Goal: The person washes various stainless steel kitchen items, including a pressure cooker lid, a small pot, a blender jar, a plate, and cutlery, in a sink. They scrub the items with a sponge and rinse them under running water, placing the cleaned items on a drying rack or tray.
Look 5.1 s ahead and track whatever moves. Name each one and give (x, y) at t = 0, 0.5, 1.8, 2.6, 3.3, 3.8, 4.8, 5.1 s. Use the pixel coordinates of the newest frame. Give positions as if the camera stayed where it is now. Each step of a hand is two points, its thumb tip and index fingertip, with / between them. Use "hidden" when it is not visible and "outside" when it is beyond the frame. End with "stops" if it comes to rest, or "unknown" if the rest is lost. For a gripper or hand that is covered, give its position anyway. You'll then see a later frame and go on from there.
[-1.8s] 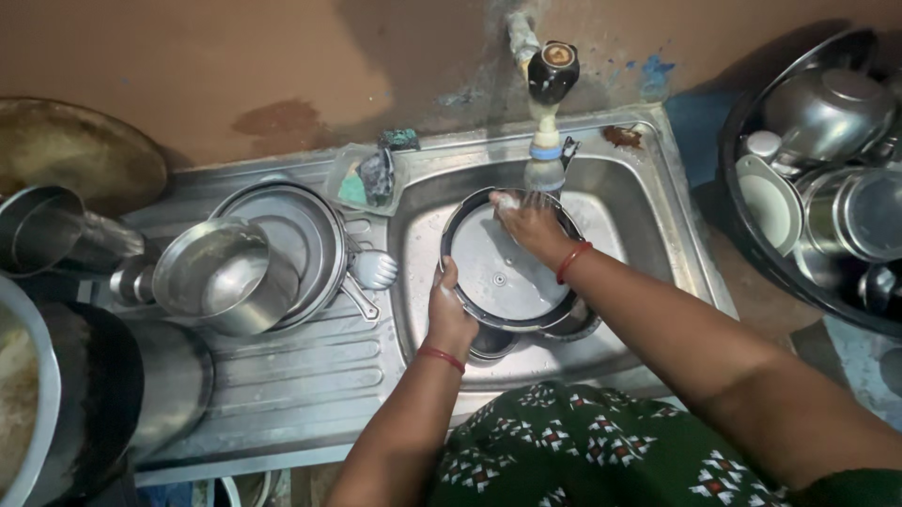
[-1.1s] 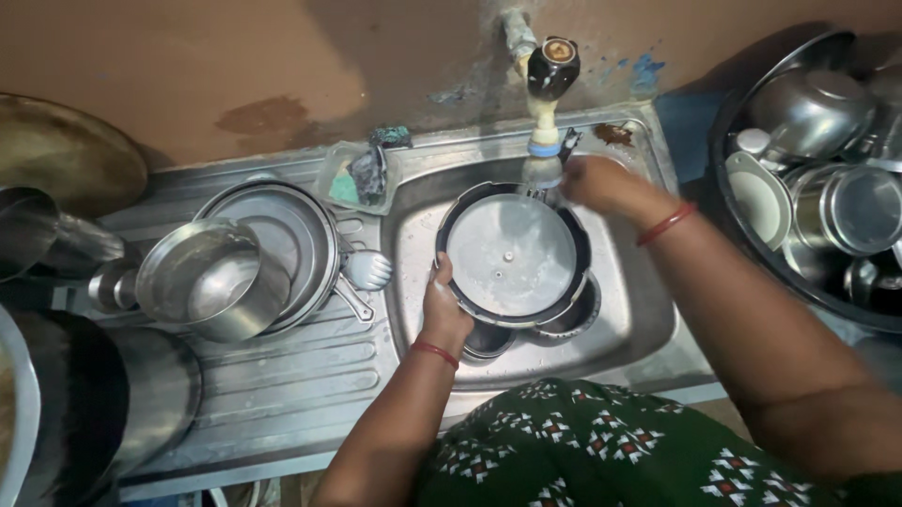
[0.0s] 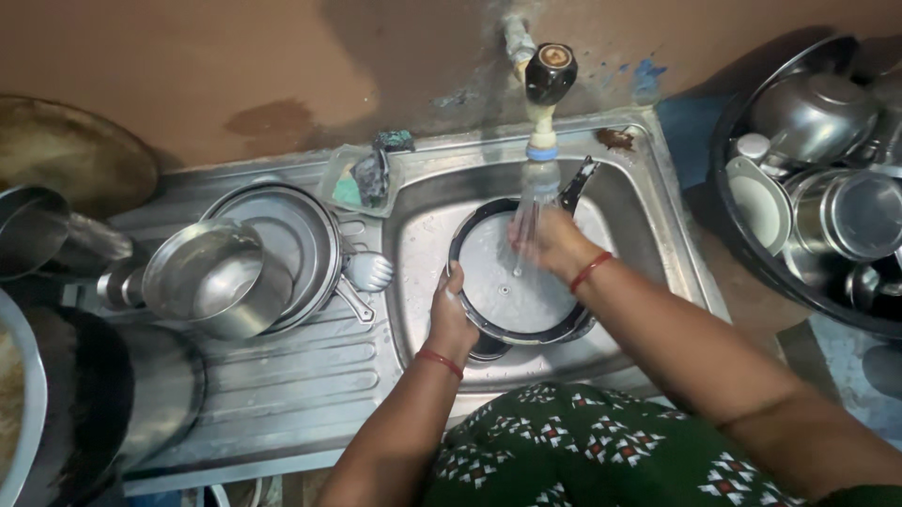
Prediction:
pressure cooker lid with black handle: (521, 272) (526, 264) (450, 302) (476, 289) (569, 267) (626, 243) (512, 257) (551, 257)
left hand: (455, 261)/(469, 250) (456, 257)/(473, 247) (413, 262)/(395, 235) (408, 238)/(425, 237) (474, 246)/(495, 256) (521, 247)/(541, 264) (437, 244)/(449, 240) (474, 255)/(489, 249)
right hand: (525, 208)/(519, 215) (599, 115)/(594, 117) (517, 286)/(502, 260) (562, 323)/(538, 288) (660, 312)/(654, 264) (716, 301)/(714, 273) (595, 293)/(590, 251) (640, 291)/(633, 249)

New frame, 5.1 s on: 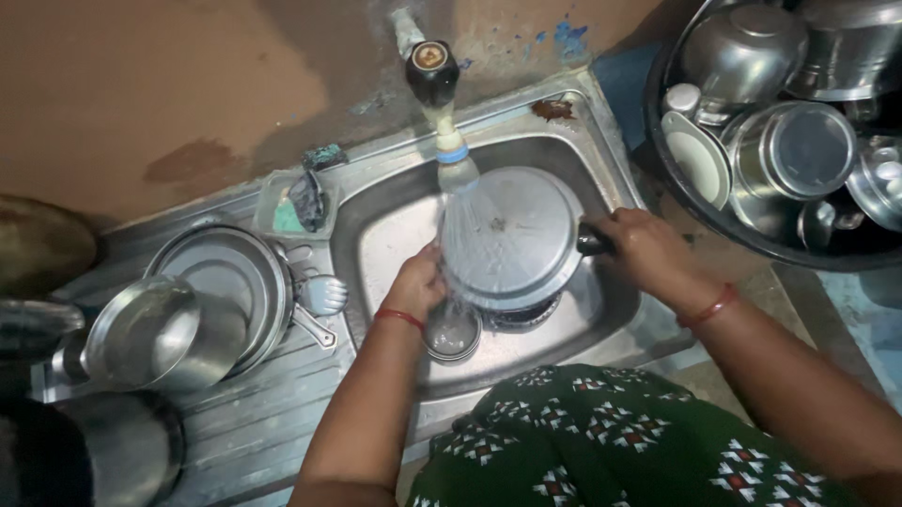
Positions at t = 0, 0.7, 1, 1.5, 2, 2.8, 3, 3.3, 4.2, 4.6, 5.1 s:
pressure cooker lid with black handle: (510, 237) (520, 246) (456, 265) (362, 244) (458, 242) (542, 265) (535, 264) (508, 267) (511, 265) (500, 270) (541, 231)
left hand: (438, 245)/(452, 235) (457, 222)/(468, 219) (388, 249)/(394, 245) (265, 252)/(278, 236) (369, 243)/(394, 231) (467, 216)/(482, 216) (468, 238)/(476, 223) (454, 250)/(447, 213) (444, 247)/(443, 223) (430, 260)/(430, 238) (470, 279)/(477, 274)
right hand: (598, 263)/(584, 220) (603, 296)/(602, 257) (539, 306)/(537, 267) (458, 252)/(453, 238) (545, 276)/(544, 256) (644, 293)/(642, 263) (635, 292)/(631, 255) (594, 308)/(590, 263) (599, 305)/(596, 262) (589, 300)/(585, 265) (628, 277)/(628, 241)

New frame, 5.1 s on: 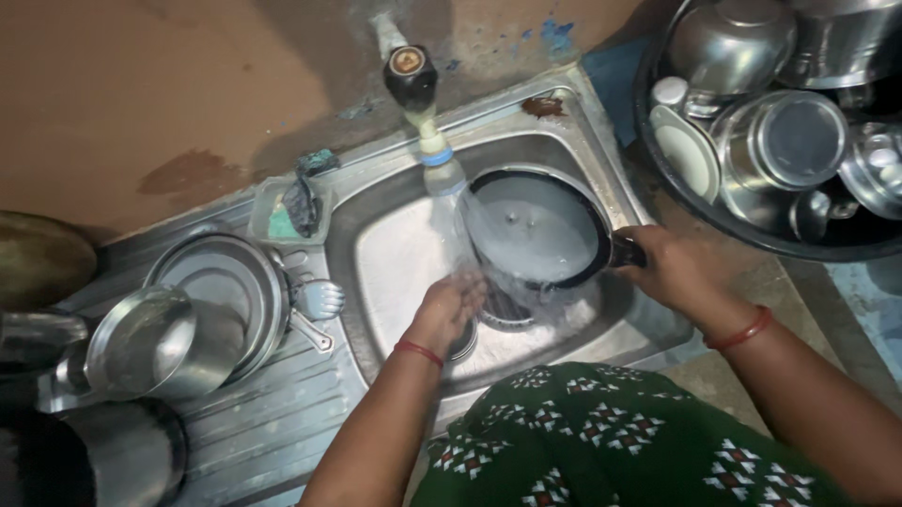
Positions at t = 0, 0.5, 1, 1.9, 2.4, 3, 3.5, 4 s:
pressure cooker lid with black handle: (536, 228) (576, 141) outside hidden hidden (756, 0) stops
small aluminium pot with stained base: (513, 300) (513, 300) (514, 274) (501, 271) (500, 241) (470, 238) (459, 244) (454, 238)
left hand: (467, 278)/(475, 272) (487, 320)/(489, 319) (487, 320)/(488, 319) (458, 282)/(455, 271) (461, 230)/(460, 235) (444, 213)/(453, 216) (434, 207)/(444, 212) (462, 204)/(473, 200)
right hand: (619, 273)/(618, 236) (671, 226)/(688, 187) outside unknown

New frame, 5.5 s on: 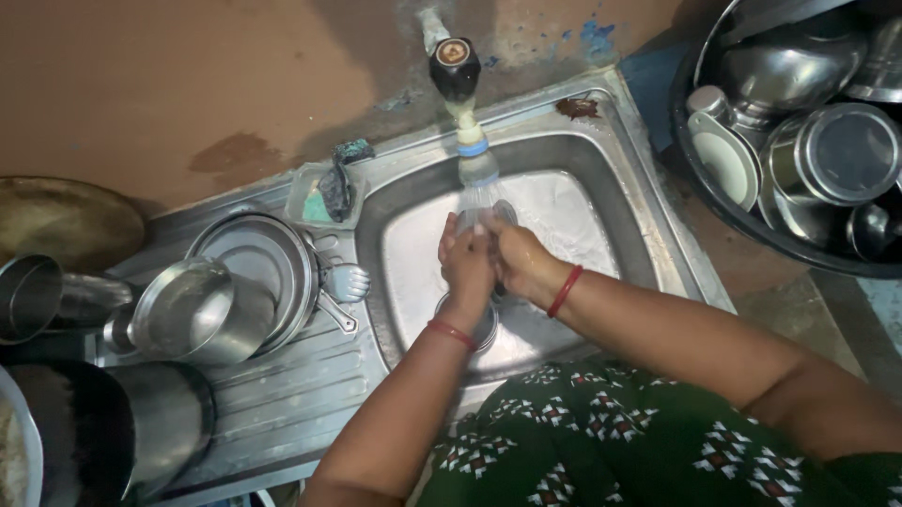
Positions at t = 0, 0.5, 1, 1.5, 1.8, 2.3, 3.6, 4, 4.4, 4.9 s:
small aluminium pot with stained base: (486, 239) (527, 195) (633, 118) (869, 48) (876, 43) outside (815, 57) stops
rounded steel jar: (479, 327) (461, 312) (492, 271) (517, 216) (510, 209) (507, 207) (498, 229) (500, 224) (491, 221) (481, 244)
left hand: (480, 230)/(479, 223) (484, 345)/(476, 333) (470, 250)/(463, 262) (481, 196)/(474, 207) (480, 199)/(473, 205) (476, 199)/(471, 204) (464, 211)/(463, 210) (467, 196)/(467, 200) (496, 198)/(483, 211) (456, 244)/(460, 246)
right hand: (485, 224)/(470, 231) (558, 166)/(546, 167) (707, 104)/(668, 90) outside outside outside/(869, 23) (462, 194)/(463, 192) (467, 188)/(463, 187) (488, 177)/(476, 192) (502, 227)/(498, 203)

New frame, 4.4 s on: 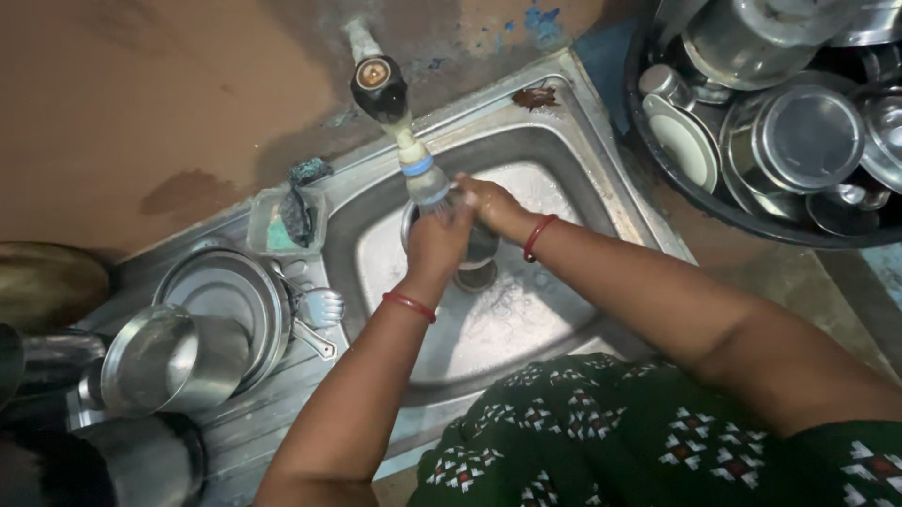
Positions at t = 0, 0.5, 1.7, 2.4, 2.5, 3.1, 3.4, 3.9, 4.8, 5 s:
rounded steel jar: (459, 234) (457, 255) (496, 218) (584, 271) (573, 284) (515, 260) (503, 241) (426, 216) (445, 284) (422, 305)
straight-sided steel pot: (173, 361) (173, 361) (200, 311) (491, 276) (494, 275) (475, 292) (491, 274) stops
left hand: (469, 205)/(460, 218) (437, 254)/(442, 256) (261, 302)/(255, 297) (513, 299)/(515, 290) (510, 269)/(517, 264) (484, 232)/(497, 230) (473, 252)/(473, 245) (398, 200)/(400, 197) (444, 265)/(443, 255) (428, 276)/(433, 265)
right hand: (461, 183)/(452, 199) (480, 231)/(474, 208) (500, 255)/(502, 234) (551, 292)/(565, 276) (529, 293)/(548, 279) (487, 191)/(490, 212) (502, 169)/(495, 181) (432, 182)/(432, 181) (446, 208)/(446, 222) (451, 167)/(445, 182)

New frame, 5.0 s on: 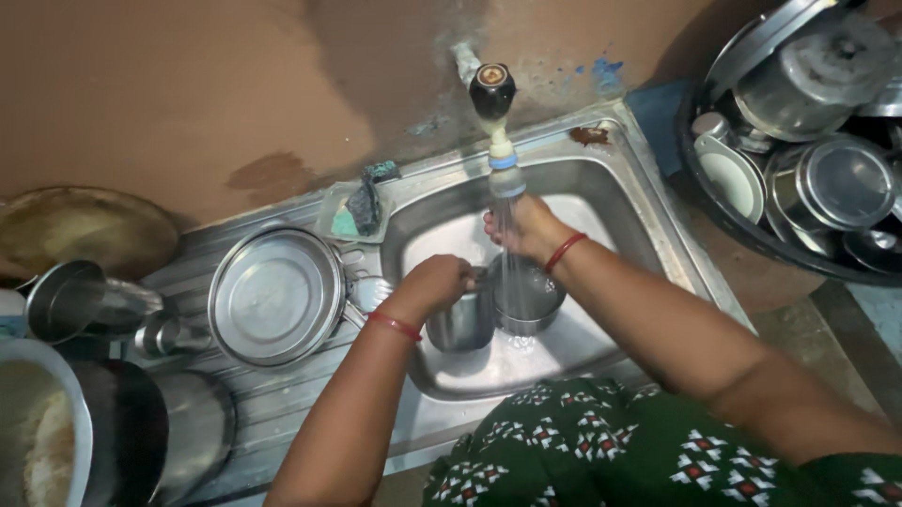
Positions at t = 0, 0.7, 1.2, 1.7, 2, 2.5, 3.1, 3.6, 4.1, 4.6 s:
rounded steel jar: (461, 310) (490, 311) (476, 289) (471, 283) (512, 281) (848, 119) outside outside hidden hidden
black tap knob with copper cap: (492, 89) (492, 89) (469, 81) (477, 91) stops
left hand: (470, 285)/(475, 277) (461, 271)/(466, 275) (429, 272)/(442, 272) (426, 286)/(444, 277) (468, 281)/(486, 274) (528, 237)/(549, 246) (494, 248)/(514, 251) (457, 266)/(476, 269) (427, 294)/(447, 292) (387, 326)/(405, 319)
right hand: (501, 193)/(494, 205) (510, 31)/(491, 44) (484, 101)/(465, 89) (515, 220)/(524, 174) (533, 336)/(523, 240) (803, 172)/outside (880, 116)/outside (573, 275)/(576, 271) (544, 331)/(536, 324) (517, 306)/(518, 304)

